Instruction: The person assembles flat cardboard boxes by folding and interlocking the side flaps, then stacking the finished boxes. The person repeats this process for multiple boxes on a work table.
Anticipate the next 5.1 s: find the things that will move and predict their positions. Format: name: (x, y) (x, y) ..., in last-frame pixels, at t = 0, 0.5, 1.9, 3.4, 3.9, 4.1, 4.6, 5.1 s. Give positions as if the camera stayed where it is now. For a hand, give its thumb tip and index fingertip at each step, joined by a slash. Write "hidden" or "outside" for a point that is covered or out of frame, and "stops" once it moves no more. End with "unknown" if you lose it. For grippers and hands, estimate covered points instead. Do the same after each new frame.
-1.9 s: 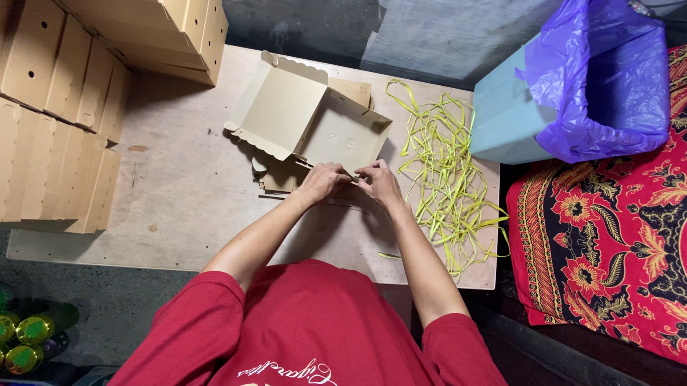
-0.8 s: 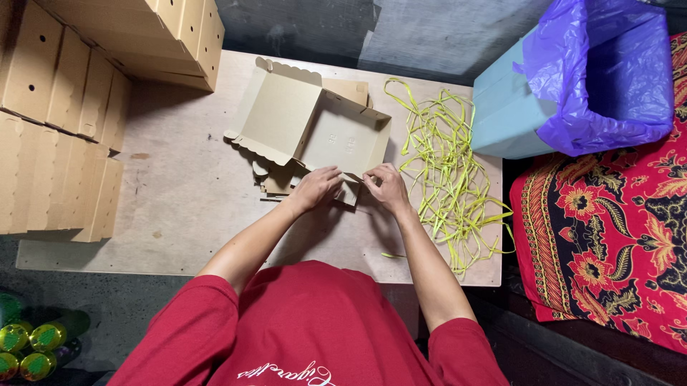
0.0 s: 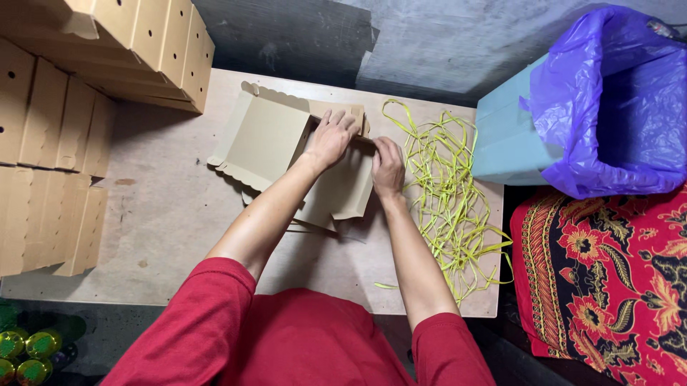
brown cardboard box with scalloped lid: (301, 150) (297, 155) (284, 176) (299, 186) (290, 202) (273, 199) (258, 201) (261, 196)
left hand: (344, 136)/(358, 124) (362, 144)/(361, 140) (291, 131)/(295, 129) (298, 198)/(297, 172) (301, 211)/(306, 169) (295, 186)/(294, 160) (202, 162)/(227, 166) (222, 180)/(216, 176)
right hand: (377, 152)/(376, 138) (371, 153)/(368, 146) (297, 142)/(297, 134) (392, 178)/(402, 155) (324, 191)/(333, 158) (289, 193)/(297, 160) (264, 185)/(273, 166) (282, 195)/(310, 175)

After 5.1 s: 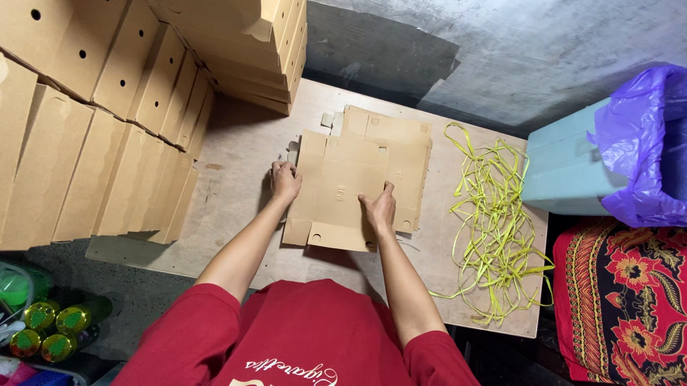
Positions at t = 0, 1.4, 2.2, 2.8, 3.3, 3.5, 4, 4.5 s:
brown cardboard box with scalloped lid: (338, 193) (387, 167) (389, 165) (374, 201) stops
brown cardboard box with scalloped lid: hidden hidden hidden hidden outside outside (338, 29) (401, 186)
left hand: (300, 175)/(295, 171) (350, 172)/(327, 146) (364, 187)/(363, 164) (319, 118)/(294, 87) outside outside (215, 72)/(205, 35) (371, 197)/(365, 175)
right hand: (359, 195)/(386, 180) (406, 185)/(436, 170) (394, 192)/(405, 173) (377, 115)/(388, 100) outside outside (382, 125)/(389, 94) (443, 206)/(441, 192)

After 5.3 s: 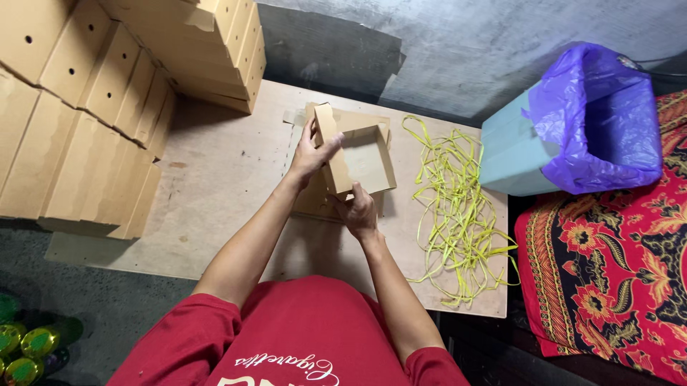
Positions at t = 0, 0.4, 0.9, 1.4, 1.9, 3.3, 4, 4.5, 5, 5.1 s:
brown cardboard box with scalloped lid: (354, 155) (339, 153) (343, 169) (343, 174) (344, 177) (364, 163) (362, 160) (365, 161) (352, 156) (349, 155)
left hand: (337, 139)/(313, 118) (310, 131)/(303, 113) (315, 146)/(311, 109) (313, 128)/(319, 118) (322, 126)/(326, 122) (314, 144)/(309, 129) (317, 153)/(312, 117) (314, 143)/(315, 142) (289, 140)/(289, 141) (282, 140)/(282, 142)
right hand: (329, 196)/(342, 184) (327, 182)/(335, 162) (339, 124)/(329, 109) (341, 125)/(328, 115) (340, 116)/(333, 117) (324, 154)/(320, 152) (323, 145)/(322, 142) (326, 139)/(325, 137) (336, 154)/(339, 153) (337, 171)/(341, 170)

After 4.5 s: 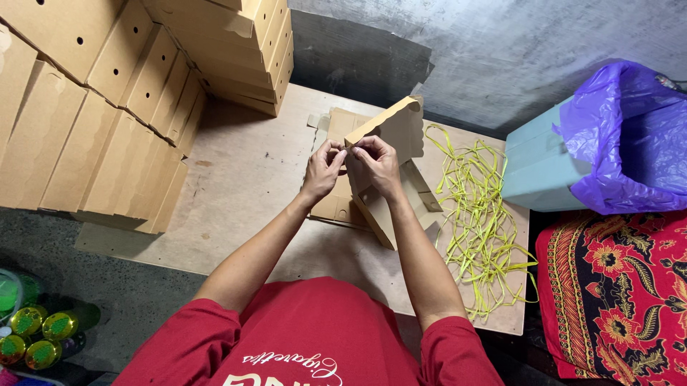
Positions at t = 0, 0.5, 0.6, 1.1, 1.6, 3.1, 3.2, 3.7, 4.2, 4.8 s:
brown cardboard box with scalloped lid: (394, 172) (379, 165) (376, 164) (368, 152) (370, 157) (358, 159) (359, 156) (359, 157) (360, 164) (357, 167)
left hand: (344, 151)/(345, 150) (318, 146)/(317, 147) (310, 146)/(309, 148) (300, 143)/(277, 133) (366, 181)/(366, 177) (382, 188)/(384, 186) (381, 189)/(385, 188) (385, 199)/(394, 194) (387, 217)/(389, 215) (393, 174)/(395, 160)
right hand: (356, 148)/(355, 146) (364, 163)/(366, 162) (364, 180)/(367, 178) (371, 189)/(373, 179) (377, 190)/(382, 187) (416, 196)/(413, 187) (418, 198)/(415, 189) (414, 196)/(413, 187) (423, 193)/(421, 190) (423, 171)/(425, 161)

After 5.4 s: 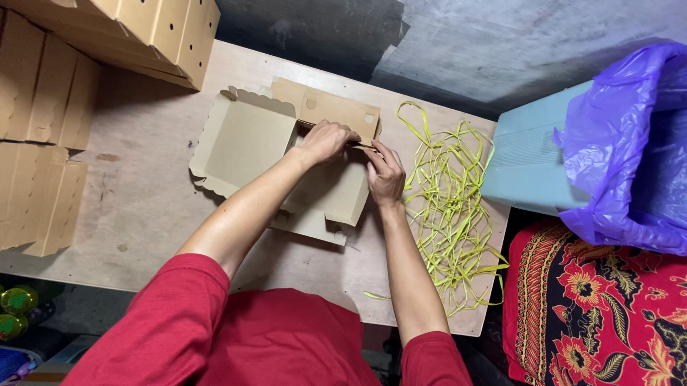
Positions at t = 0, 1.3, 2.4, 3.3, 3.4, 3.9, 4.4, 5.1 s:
brown cardboard box with scalloped lid: (290, 163) (286, 170) (278, 166) (270, 177) (271, 182) (356, 185) (312, 176) (305, 169)
left hand: (343, 142)/(356, 137) (344, 129)/(343, 122) (292, 119)/(295, 117) (283, 173)/(280, 146) (284, 179)/(279, 149) (311, 216)/(317, 182) (300, 171)/(306, 164) (270, 171)/(263, 160)
right hand: (372, 161)/(368, 148) (378, 166)/(377, 148) (297, 137)/(297, 130) (366, 175)/(374, 159) (373, 180)/(379, 161) (448, 204)/(472, 172) (322, 179)/(362, 143) (330, 184)/(343, 183)

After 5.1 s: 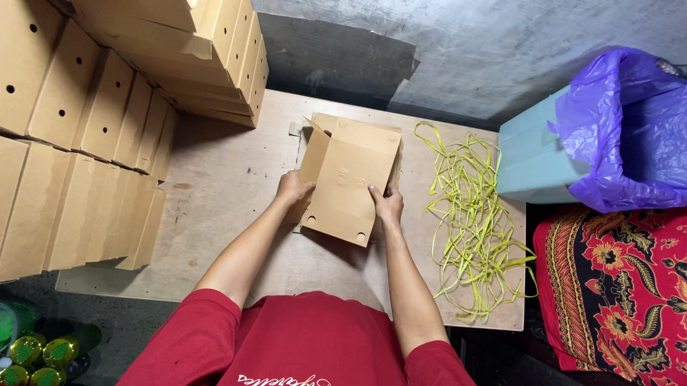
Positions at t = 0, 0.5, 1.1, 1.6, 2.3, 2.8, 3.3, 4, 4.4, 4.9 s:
brown cardboard box with scalloped lid: (347, 179) (362, 173) (355, 167) (350, 171) (349, 169) (351, 167) (349, 170) (350, 176) stops
left hand: (316, 183)/(308, 176) (328, 169)/(300, 147) (315, 168)/(313, 160) (322, 171)/(319, 144) (351, 198)/(352, 171) (363, 182)/(364, 163) (388, 162)/(395, 143) (324, 186)/(308, 160) (314, 178)/(295, 149) (146, 32)/(93, 11)
right hand: (370, 187)/(380, 187) (393, 181)/(396, 173) (391, 158)/(392, 153) (380, 167)/(390, 144) (361, 170)/(380, 149) (364, 193)/(380, 173) (365, 194)/(381, 175) (366, 193)/(384, 172) (356, 178)/(376, 158) (217, 14)/outside

